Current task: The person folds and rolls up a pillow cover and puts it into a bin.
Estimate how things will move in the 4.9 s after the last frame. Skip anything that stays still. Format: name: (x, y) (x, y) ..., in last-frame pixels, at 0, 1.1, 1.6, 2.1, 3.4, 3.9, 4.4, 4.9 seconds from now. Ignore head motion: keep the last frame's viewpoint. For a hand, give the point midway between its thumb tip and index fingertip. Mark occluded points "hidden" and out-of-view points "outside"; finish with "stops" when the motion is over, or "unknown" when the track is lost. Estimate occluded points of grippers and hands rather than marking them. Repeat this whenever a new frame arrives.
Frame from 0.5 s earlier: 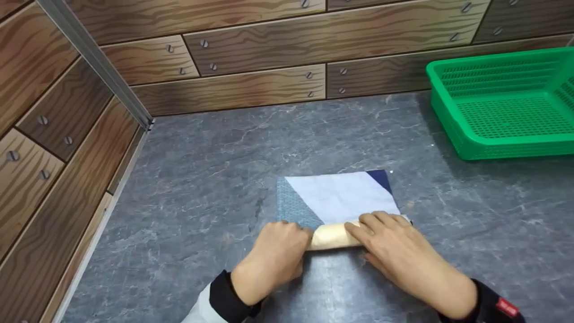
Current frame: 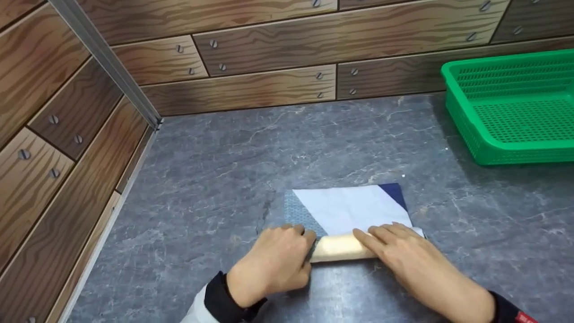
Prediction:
left hand: (314, 255) (318, 245) (313, 250) (309, 243) (308, 243) (312, 234) (310, 221) (313, 227)
right hand: (378, 245) (377, 243) (380, 249) (381, 240) (377, 229) (388, 229) (389, 228) (387, 224)

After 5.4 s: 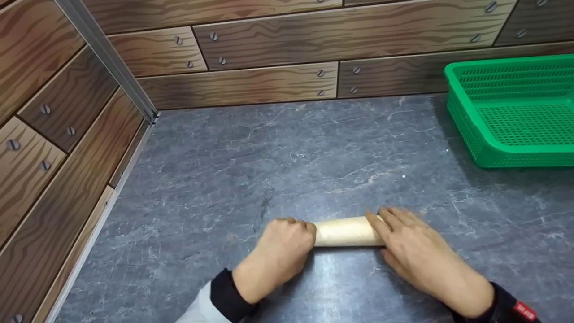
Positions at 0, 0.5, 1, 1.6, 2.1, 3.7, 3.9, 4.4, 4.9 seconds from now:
patterned pillow cover: (343, 232) (347, 250) (349, 246) (352, 243) (391, 193) (561, 115) (556, 116) (539, 135) hidden
left hand: (308, 241) (322, 258) (328, 246) (318, 239) (362, 190) (517, 123) (509, 122) (502, 138) unknown
right hand: (381, 235) (382, 249) (381, 247) (385, 247) (425, 201) outside outside unknown

